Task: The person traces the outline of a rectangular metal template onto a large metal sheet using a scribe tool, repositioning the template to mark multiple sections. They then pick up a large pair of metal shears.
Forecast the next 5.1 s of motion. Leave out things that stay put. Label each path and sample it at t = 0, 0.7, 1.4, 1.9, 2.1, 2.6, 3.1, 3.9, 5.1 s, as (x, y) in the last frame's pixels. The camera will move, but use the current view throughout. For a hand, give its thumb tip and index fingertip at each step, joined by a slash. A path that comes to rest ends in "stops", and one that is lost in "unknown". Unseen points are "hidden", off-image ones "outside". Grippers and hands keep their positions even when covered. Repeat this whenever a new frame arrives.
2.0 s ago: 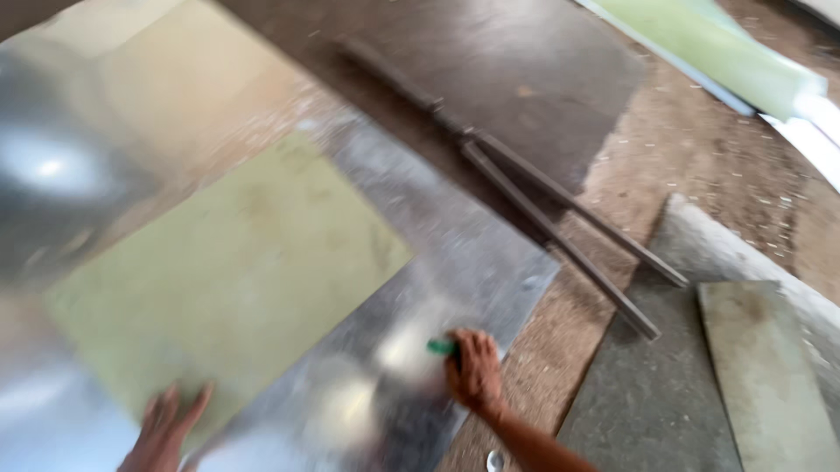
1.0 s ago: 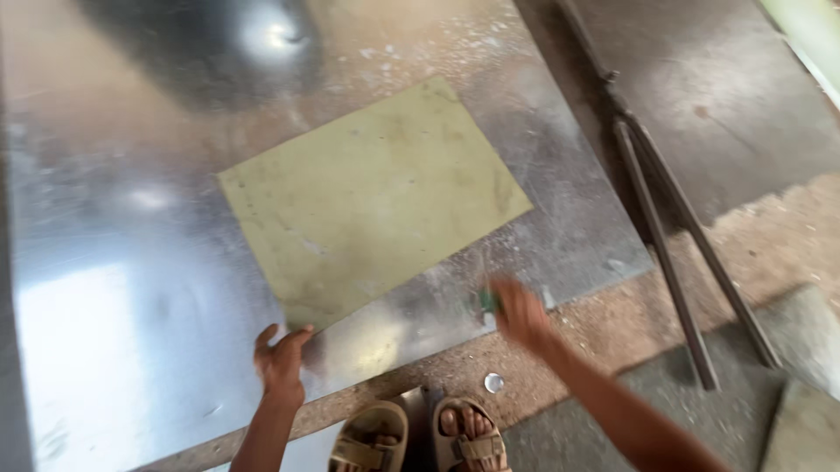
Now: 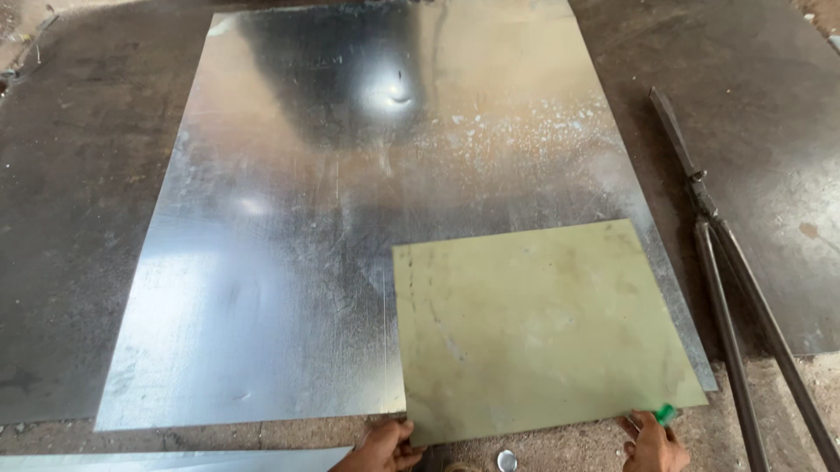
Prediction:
olive-green rectangular metal template: (538, 325) (499, 312) (449, 322) (436, 315) (435, 312) (434, 316) (441, 312) (431, 280) (436, 291)
green-handled scribe: (659, 417) (645, 422) (614, 448) (612, 450) (611, 451) (610, 453) (602, 440) (374, 184) (422, 204)
left hand: (413, 426)/(407, 423) (354, 404)/(353, 401) (298, 400)/(300, 401) (295, 393)/(293, 399) (292, 394)/(291, 397) (282, 395)/(283, 399) (296, 394)/(291, 408) (374, 289)/(373, 228) (518, 280)/(513, 232)
right hand: (640, 412)/(645, 413) (617, 405)/(619, 407) (596, 431)/(584, 420) (567, 410)/(559, 402) (564, 406)/(555, 399) (584, 421)/(573, 418) (559, 461)/(563, 448) (366, 179)/(378, 193) (413, 207)/(429, 208)

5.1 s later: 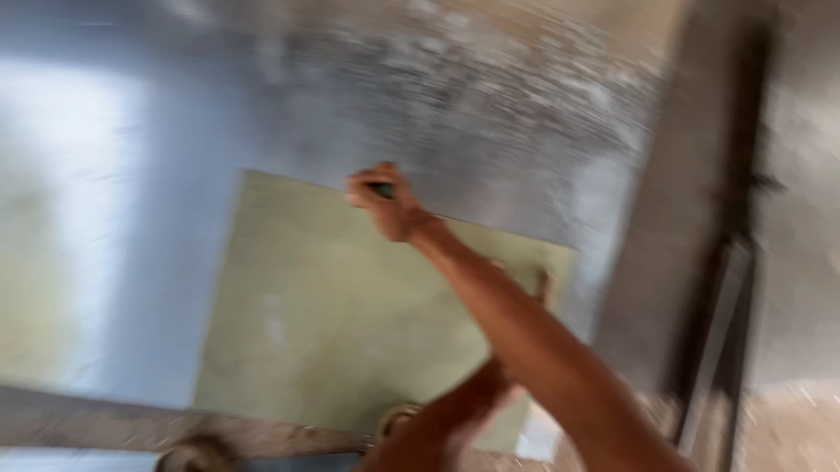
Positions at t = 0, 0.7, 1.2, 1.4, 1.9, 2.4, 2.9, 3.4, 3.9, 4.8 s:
olive-green rectangular metal template: (383, 312) (399, 319) (409, 306) (408, 319) (410, 340) (469, 164) (471, 147) (448, 78) (435, 77) (438, 55)
green-handled scribe: (378, 190) (645, 290) (593, 432) outside (496, 450) (551, 259) (574, 276) (642, 212) (633, 206) (629, 196)
left hand: (490, 313)/(500, 246) (529, 329)/(563, 267) (516, 426)/(534, 378) (512, 423)/(535, 373) (398, 378)/(381, 340) (317, 172)/(306, 118) (300, 206)/(267, 181) (245, 113)/(245, 98) (254, 144)/(253, 98) (252, 141)/(248, 104)
right hand: (363, 194)/(387, 198) (625, 268)/(623, 291) (584, 411)/(578, 417) outside (493, 434)/(508, 405) (540, 250)/(563, 216) (564, 259)/(600, 236) (601, 210)/(613, 204) (583, 199)/(597, 197) (588, 201)/(603, 190)

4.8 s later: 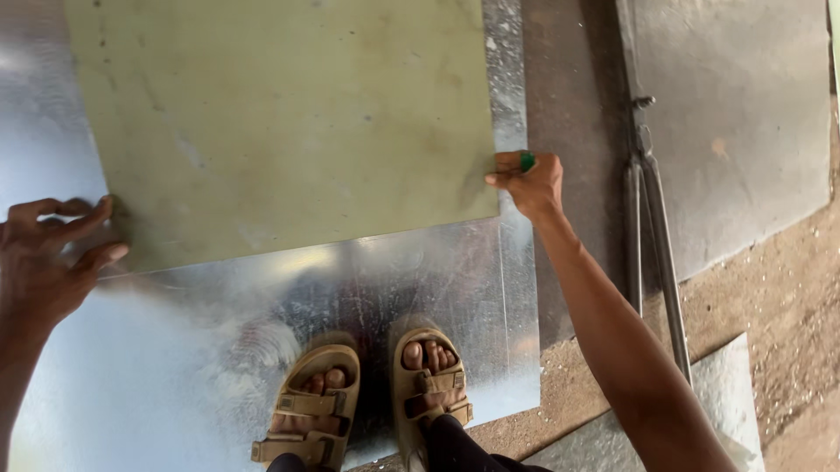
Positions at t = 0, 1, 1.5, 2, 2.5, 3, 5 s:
olive-green rectangular metal template: (291, 92) (299, 93) (310, 116) (297, 106) (301, 110) (340, 128) (325, 95)
green-handled scribe: (526, 164) (530, 174) (526, 173) (536, 173) (535, 169) (552, 190) outside
left hand: (128, 249)/(105, 213) (129, 252)/(108, 217) (125, 250)/(107, 210) (130, 259)/(119, 213) (133, 255)/(132, 214) (126, 257)/(134, 223) (467, 61)/outside
right hand: (493, 180)/(502, 165) (494, 181)/(501, 166) (495, 180)/(500, 174) (501, 183)/(509, 171) (502, 187)/(511, 177) (506, 189)/(514, 178) outside

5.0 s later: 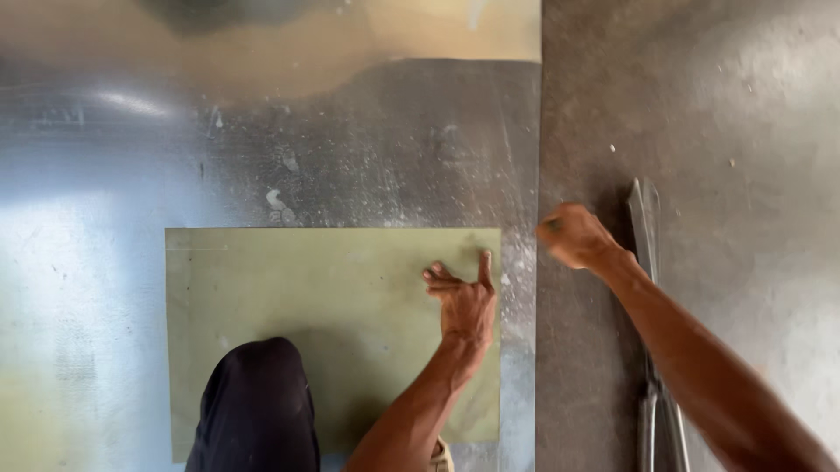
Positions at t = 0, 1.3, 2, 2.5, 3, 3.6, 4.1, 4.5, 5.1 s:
olive-green rectangular metal template: (333, 341) (346, 369) (344, 232) (311, 185) (293, 108) (307, 105) (309, 99) (325, 93) (309, 101)
green-handled scribe: (554, 227) (532, 468) (489, 306) (543, 248) (528, 197) (534, 193) (525, 189) stops
left hand: (466, 300)/(476, 245) (436, 400)/(424, 358) (225, 294)/(181, 260) (158, 258)/(156, 261) (165, 204)/(160, 187) (177, 214)/(168, 174) (164, 209)/(155, 178) (159, 205)/(153, 175) (174, 207)/(162, 182)
right hand: (537, 212)/(532, 220) (500, 438)/(506, 437) (485, 302)/(510, 263) (513, 254)/(525, 255) (502, 203)/(511, 194) (513, 202)/(522, 195) (506, 199)/(514, 188) (504, 201)/(513, 189) (510, 204)/(518, 206)

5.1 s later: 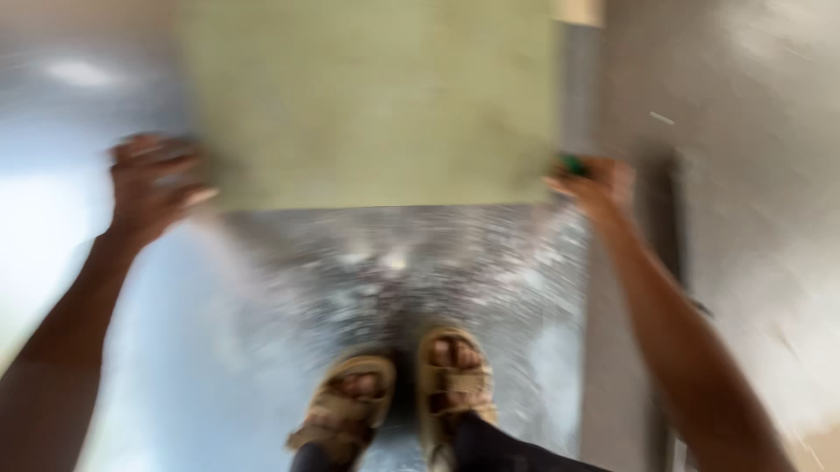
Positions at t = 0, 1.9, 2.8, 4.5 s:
olive-green rectangular metal template: (374, 72) (383, 45) (371, 60) (430, 29)
green-handled scribe: (574, 167) outside outside (558, 203)
left hand: (219, 186)/(206, 160) outside (493, 47)/outside outside
right hand: (557, 179)/(565, 181) outside outside (544, 183)/(543, 180)

